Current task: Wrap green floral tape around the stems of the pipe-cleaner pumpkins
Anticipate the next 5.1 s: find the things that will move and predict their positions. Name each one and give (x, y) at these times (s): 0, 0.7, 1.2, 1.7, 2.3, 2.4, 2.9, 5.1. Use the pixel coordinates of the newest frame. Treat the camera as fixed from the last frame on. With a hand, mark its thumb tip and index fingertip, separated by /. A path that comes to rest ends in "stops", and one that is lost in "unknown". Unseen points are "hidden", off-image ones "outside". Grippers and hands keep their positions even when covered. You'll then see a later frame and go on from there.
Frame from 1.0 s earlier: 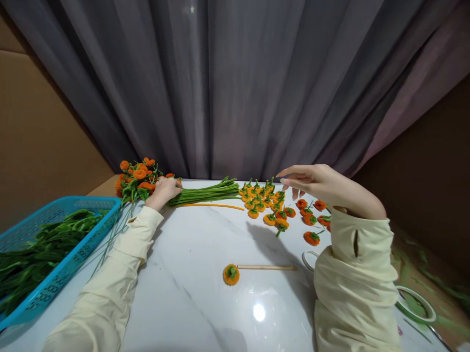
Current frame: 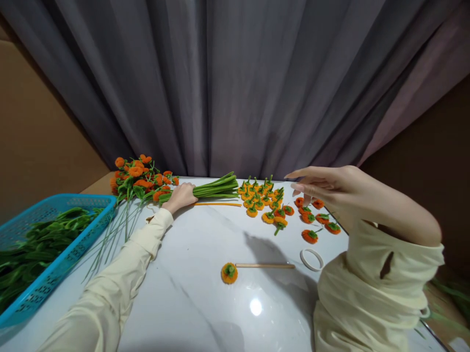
bundle of green pipe cleaners: (206, 191) (205, 180) (206, 192) (206, 192) (206, 187) (206, 187) (206, 193) (201, 199)

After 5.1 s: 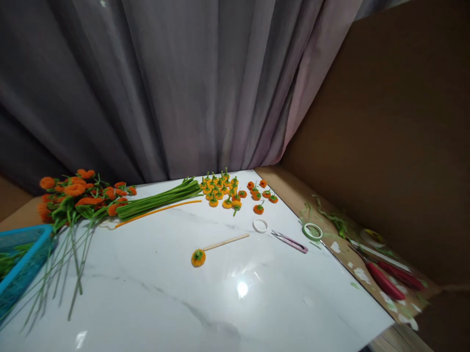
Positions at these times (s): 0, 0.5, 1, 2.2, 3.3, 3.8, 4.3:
orange pipe-cleaner pumpkin with green stem: (198, 258) (198, 258) (198, 258) (195, 262) (194, 259) (191, 255) (190, 236)
roll of green floral tape: (313, 232) (313, 233) (305, 245) (283, 280) stops
strip of green floral tape: hidden hidden hidden (309, 210) (323, 203) (358, 184) (303, 197)

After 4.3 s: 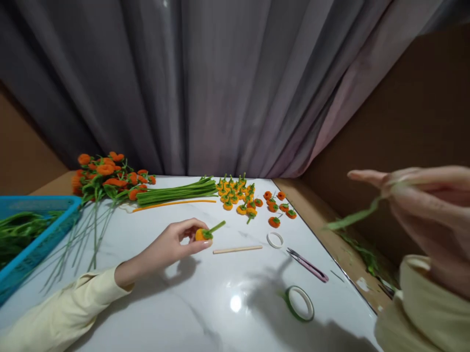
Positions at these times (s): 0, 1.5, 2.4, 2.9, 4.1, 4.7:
orange pipe-cleaner pumpkin with green stem: (204, 235) (209, 247) (206, 251) (205, 255) (205, 254) (204, 249)
strip of green floral tape: (356, 216) (226, 267) (223, 269) (224, 269) (230, 280) (224, 274)
left hand: (209, 241)/(208, 235) (208, 258)/(216, 241) (207, 261)/(215, 242) (206, 266)/(215, 244) (211, 271)/(213, 250) (212, 261)/(210, 248)
right hand: (389, 188)/(392, 186) (218, 237)/(220, 238) (216, 244)/(216, 242) (217, 248)/(217, 246) (220, 254)/(217, 260) (223, 253)/(215, 255)

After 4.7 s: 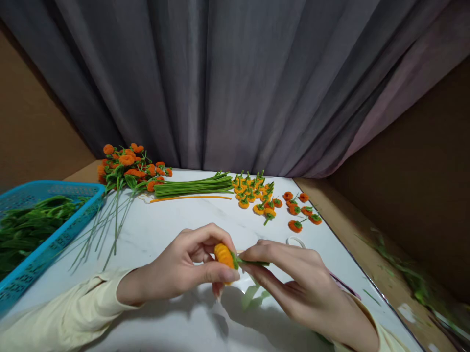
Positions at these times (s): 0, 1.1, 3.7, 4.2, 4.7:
orange pipe-cleaner pumpkin with green stem: (225, 258) (221, 261) (251, 328) (244, 316) (240, 305)
strip of green floral tape: (251, 295) (235, 276) (261, 305) (262, 330) (253, 323)
left hand: (237, 276)/(233, 259) (237, 243)/(229, 260) unknown
right hand: (248, 267)/(240, 268) (252, 292)/(233, 266) (264, 331)/(264, 324) (250, 308)/(253, 309) (247, 294)/(247, 295)

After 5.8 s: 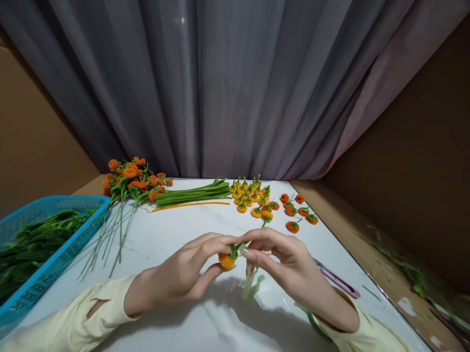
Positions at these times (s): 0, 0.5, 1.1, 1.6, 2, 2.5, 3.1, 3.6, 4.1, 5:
orange pipe-cleaner pumpkin with green stem: (228, 259) (226, 260) (229, 267) (227, 267) (226, 268) (227, 267) (232, 270) (232, 271) (228, 271) (231, 274)
strip of green floral tape: (250, 285) (245, 281) (243, 280) (241, 279) (240, 278) (241, 279) (241, 279) (239, 281) (239, 285) (242, 285)
left hand: (222, 265)/(238, 254) (220, 266)/(239, 252) (220, 273)/(246, 254) (220, 271)/(239, 258) (221, 268)/(239, 260) (224, 267)/(239, 260) (224, 272)/(237, 263) (223, 272)/(233, 265) stops
right hand: (244, 251)/(237, 244) (236, 253)/(242, 249) (238, 258)/(239, 256) (239, 255)/(238, 258) (237, 258)/(235, 257) (238, 256)/(238, 259) (238, 256)/(239, 259) (239, 263)/(237, 259) (237, 260)/(239, 261) (240, 264)/(242, 262)

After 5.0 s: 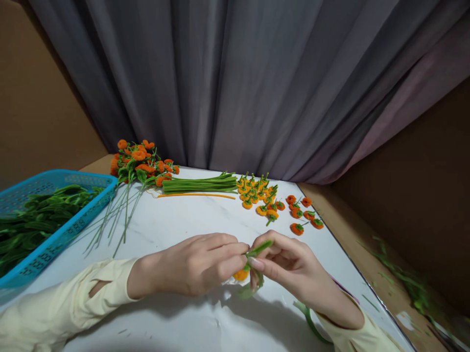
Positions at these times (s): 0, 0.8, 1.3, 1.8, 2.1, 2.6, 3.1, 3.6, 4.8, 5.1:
orange pipe-cleaner pumpkin with green stem: (241, 273) (241, 270) (242, 272) (243, 269) (244, 271) (243, 272) (242, 269) (242, 275) (237, 286) (233, 285)
left hand: (233, 269)/(246, 266) (234, 264)/(246, 262) (234, 264)/(245, 265) (233, 266)/(249, 259) (235, 269)/(248, 261) (232, 269)/(247, 262) (235, 274)/(254, 266) (232, 273)/(250, 271) (242, 296)/(244, 287) (236, 293)/(238, 284)
right hand: (252, 264)/(252, 261) (255, 254)/(256, 246) (251, 258)/(255, 256) (251, 258)/(255, 254) (252, 257)/(255, 252) (254, 259)/(252, 256) (252, 265)/(253, 256) (249, 265)/(251, 261) (266, 290)/(248, 301) (255, 283)/(241, 296)

